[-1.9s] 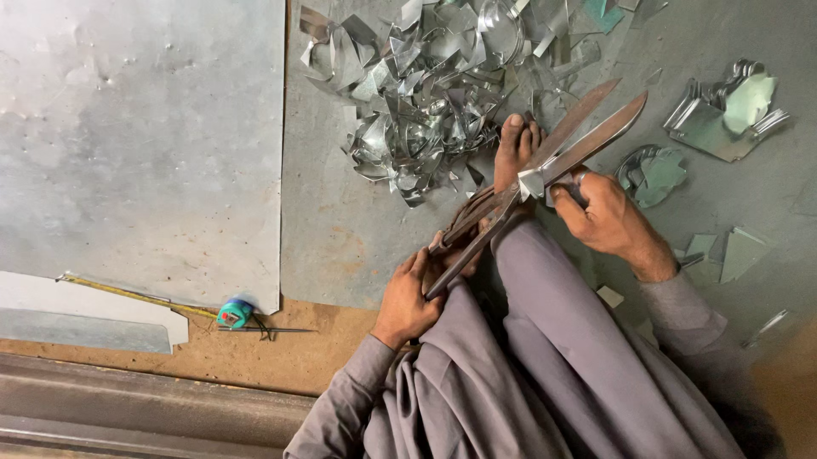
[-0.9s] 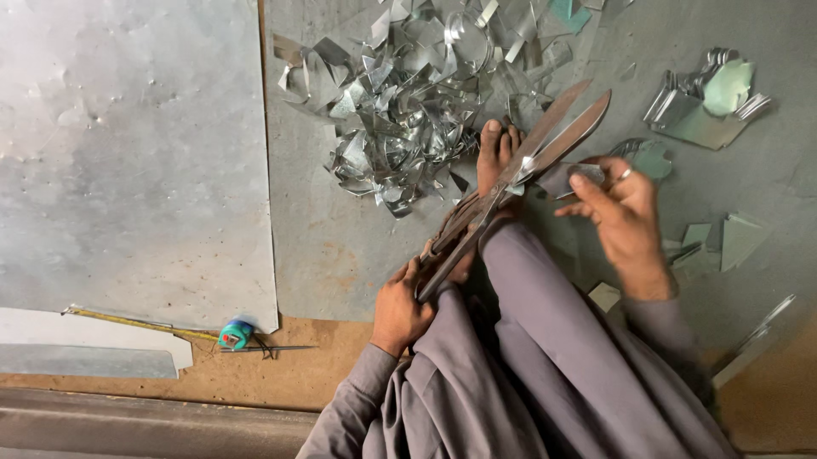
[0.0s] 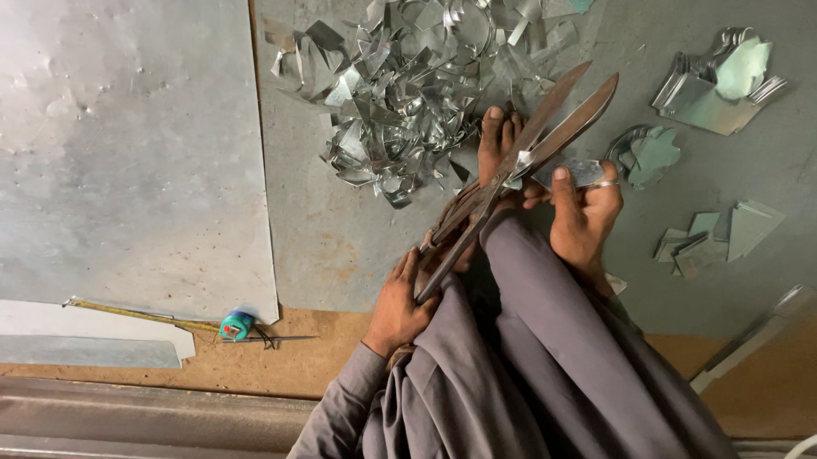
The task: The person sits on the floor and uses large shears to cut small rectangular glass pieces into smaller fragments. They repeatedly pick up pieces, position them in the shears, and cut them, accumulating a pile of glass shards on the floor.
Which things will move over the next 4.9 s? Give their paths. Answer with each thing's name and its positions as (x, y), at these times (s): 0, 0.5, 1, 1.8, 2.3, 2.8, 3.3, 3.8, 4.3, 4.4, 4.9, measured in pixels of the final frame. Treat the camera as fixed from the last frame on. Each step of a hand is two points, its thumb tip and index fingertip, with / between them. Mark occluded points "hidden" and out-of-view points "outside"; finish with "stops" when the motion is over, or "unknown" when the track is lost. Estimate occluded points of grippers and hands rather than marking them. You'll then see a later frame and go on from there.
large metal shears: (503, 179) (503, 179) (504, 178) (504, 181) (501, 182) (495, 191) (500, 184) (485, 200) (482, 190) (486, 191) (481, 207)
small shiny sheet piece: (572, 173) (577, 157) (579, 154) (571, 159) (554, 178) (562, 187) (533, 228) (524, 219) (521, 221) (523, 222) hidden
left hand: (436, 293)/(412, 245) (422, 295)/(418, 253) (422, 290)/(414, 251) (431, 298)/(412, 246) (420, 297)/(411, 249) (426, 280)/(410, 245) (505, 219)/(503, 215) (509, 242)/(491, 236) (509, 241)/(491, 237) (511, 241)/(489, 229) (506, 256)/(524, 223)
right hand: (560, 170)/(563, 167) (559, 161)/(572, 159) (561, 159)/(575, 157) (556, 162)/(567, 158) (567, 158)/(560, 181) (588, 172)/(573, 184) (562, 205)/(542, 214) (543, 189)/(536, 193) (539, 198)/(543, 200) (541, 202)/(541, 189) (482, 139)/(483, 146)

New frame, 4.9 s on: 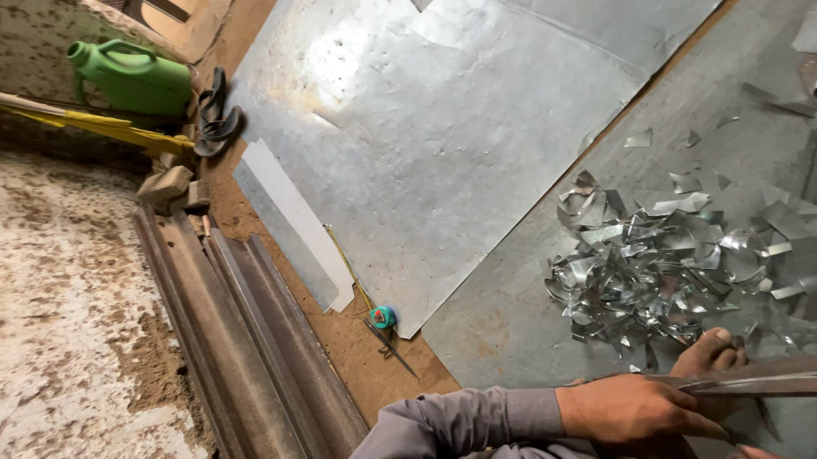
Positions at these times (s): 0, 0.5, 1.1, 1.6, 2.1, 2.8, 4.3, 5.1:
large metal shears: (687, 386) (676, 380) (692, 386) (687, 383) (679, 384) (686, 363) (671, 363) (652, 348)
small shiny sheet piece: hidden hidden hidden hidden hidden (741, 453) outside hidden
left hand: (681, 445)/(725, 434) (673, 432)/(698, 428) (702, 417)/(713, 372) (705, 419)/(702, 393) (679, 426)/(712, 414) (637, 396)/(650, 368) (615, 390)/(621, 371) (610, 390)/(613, 370)
right hand: (717, 348)/(712, 355) (713, 342)/(708, 344) (725, 346)/(721, 354) (704, 355)/(707, 358) (690, 357)/(701, 354) outside outside outside

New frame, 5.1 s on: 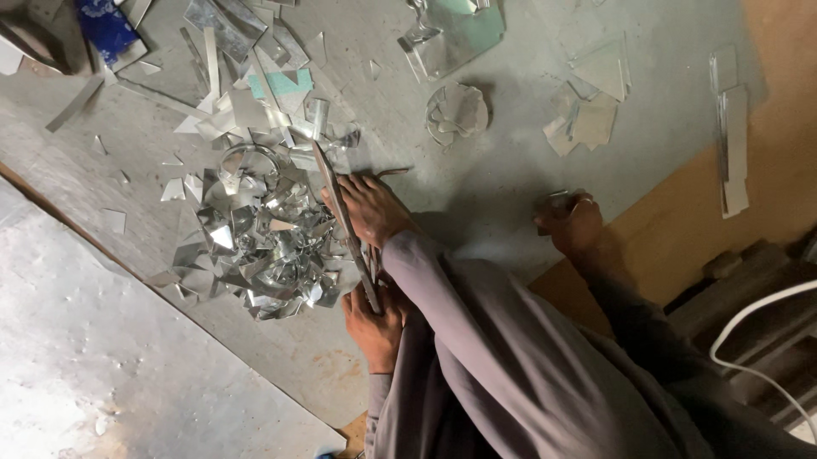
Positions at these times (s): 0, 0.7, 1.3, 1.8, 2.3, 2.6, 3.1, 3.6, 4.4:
large metal shears: (352, 240) (348, 210) (334, 235) (337, 257) (340, 251) (333, 258) (338, 255) (343, 270) (390, 218)
small rectangular sheet piece: (557, 208) (419, 212) (359, 259) (370, 276) (367, 279) (358, 279) (354, 265) (351, 284) (318, 156)
left hand: (384, 288)/(369, 279) (411, 269)/(365, 211) (406, 270)/(322, 224) (390, 309)/(340, 235) (390, 301)/(335, 235) (389, 297)/(325, 238) (377, 274)/(340, 250) (398, 293)/(338, 269) (404, 318)/(385, 307)
right hand: (540, 218)/(567, 201) (417, 227)/(418, 193) (395, 252)/(384, 214) (410, 255)/(382, 224) (416, 283)/(376, 223) (398, 258)/(385, 214) (388, 240)/(416, 225) (390, 258)/(402, 255) (364, 133)/(383, 96)

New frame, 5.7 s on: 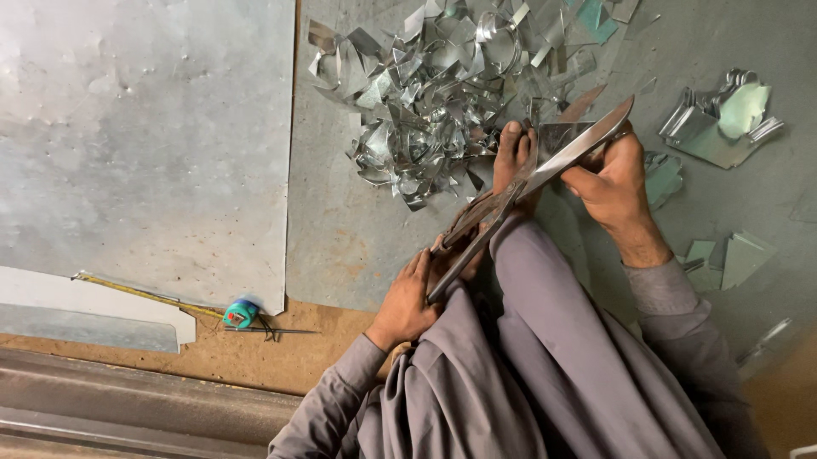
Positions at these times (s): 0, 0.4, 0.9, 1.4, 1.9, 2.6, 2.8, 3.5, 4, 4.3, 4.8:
large metal shears: (513, 194) (510, 196) (515, 194) (522, 192) (525, 191) (528, 190) (528, 189) (527, 186) (528, 184) stops
small rectangular sheet piece: (573, 142) (569, 145) (581, 148) (586, 150) (593, 153) (592, 148) (585, 151) (574, 169) (573, 171) (572, 170) (578, 163)
left hand: (436, 303)/(424, 246) (432, 293)/(429, 256) (436, 287)/(428, 260) (440, 286)/(433, 253) (444, 280)/(433, 251) (444, 277)/(433, 261) (447, 281)/(434, 249) (444, 279)/(433, 252) (444, 276)/(433, 255) stops
right hand: (559, 165)/(564, 156) (555, 164)/(572, 136) (558, 164)/(595, 137) (556, 176)/(603, 138) (555, 173)/(608, 151) (564, 170)/(606, 133) (554, 176)/(594, 140) (546, 188)/(582, 157) (546, 187)/(579, 146) (562, 188)/(575, 146) (566, 183)/(573, 159)

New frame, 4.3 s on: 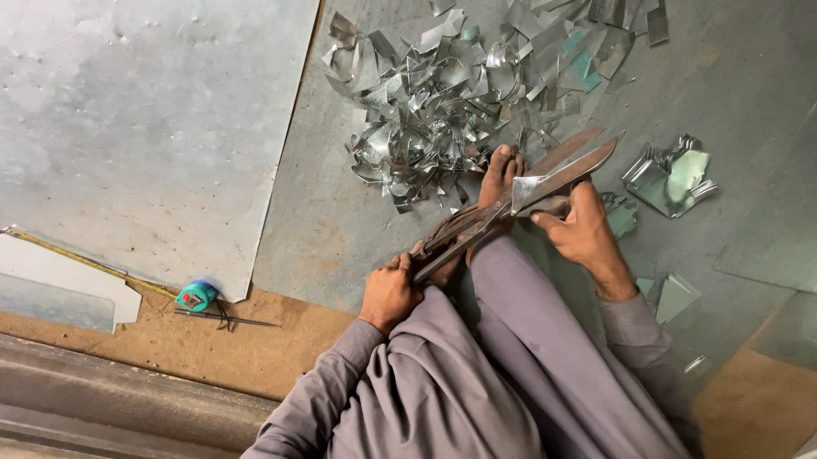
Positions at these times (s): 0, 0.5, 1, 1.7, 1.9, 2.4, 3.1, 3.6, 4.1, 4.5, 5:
small rectangular sheet piece: (546, 200) (554, 194) (555, 198) (552, 204) (557, 200) (560, 191) (563, 186) (557, 188) (543, 198) stops
right hand: (536, 214)/(551, 180) (543, 209)/(549, 191) (548, 199)/(535, 215) (537, 207)/(532, 218) (542, 203)/(533, 215) (551, 200)/(549, 217) (553, 196)/(549, 192) (541, 198)/(544, 182) (528, 204)/(537, 196) (523, 203)/(527, 183) (525, 203)/(531, 192)

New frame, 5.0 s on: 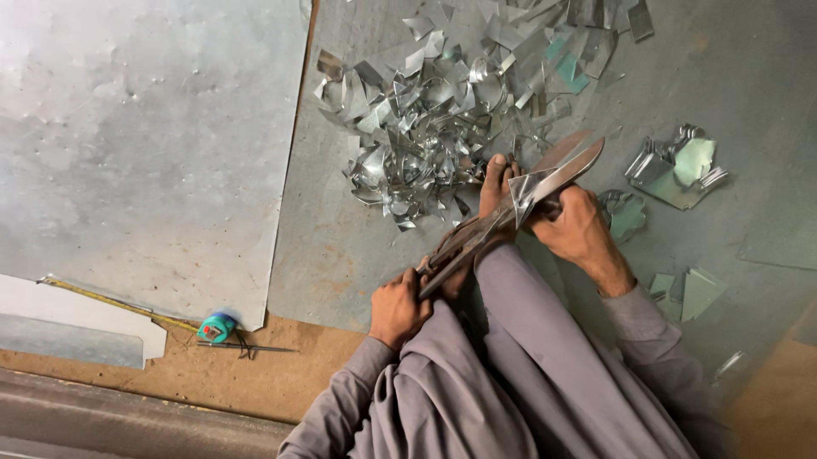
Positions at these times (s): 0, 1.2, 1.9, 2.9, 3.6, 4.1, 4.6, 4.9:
large metal shears: (503, 217) (503, 213) (496, 215) (497, 209) (489, 201) (484, 201) stops
small rectangular sheet piece: (545, 205) (517, 217) (539, 212) (587, 240) (602, 220) (622, 200) stops
small rectangular sheet piece: hidden hidden hidden (667, 299) (667, 299) (667, 299) (640, 288) (627, 289)
left hand: (426, 284)/(415, 281) (429, 296)/(412, 271) (425, 291)/(408, 280) (532, 251)/(532, 248) (532, 242)/(529, 229) (522, 243)/(524, 237) stops
right hand: (525, 208)/(532, 195) (509, 219)/(526, 225) (520, 219)/(541, 219) (533, 252)/(529, 248) (565, 240)/(568, 234) (595, 209)/(605, 203) (624, 275)/(641, 272) (615, 291)/(624, 301)

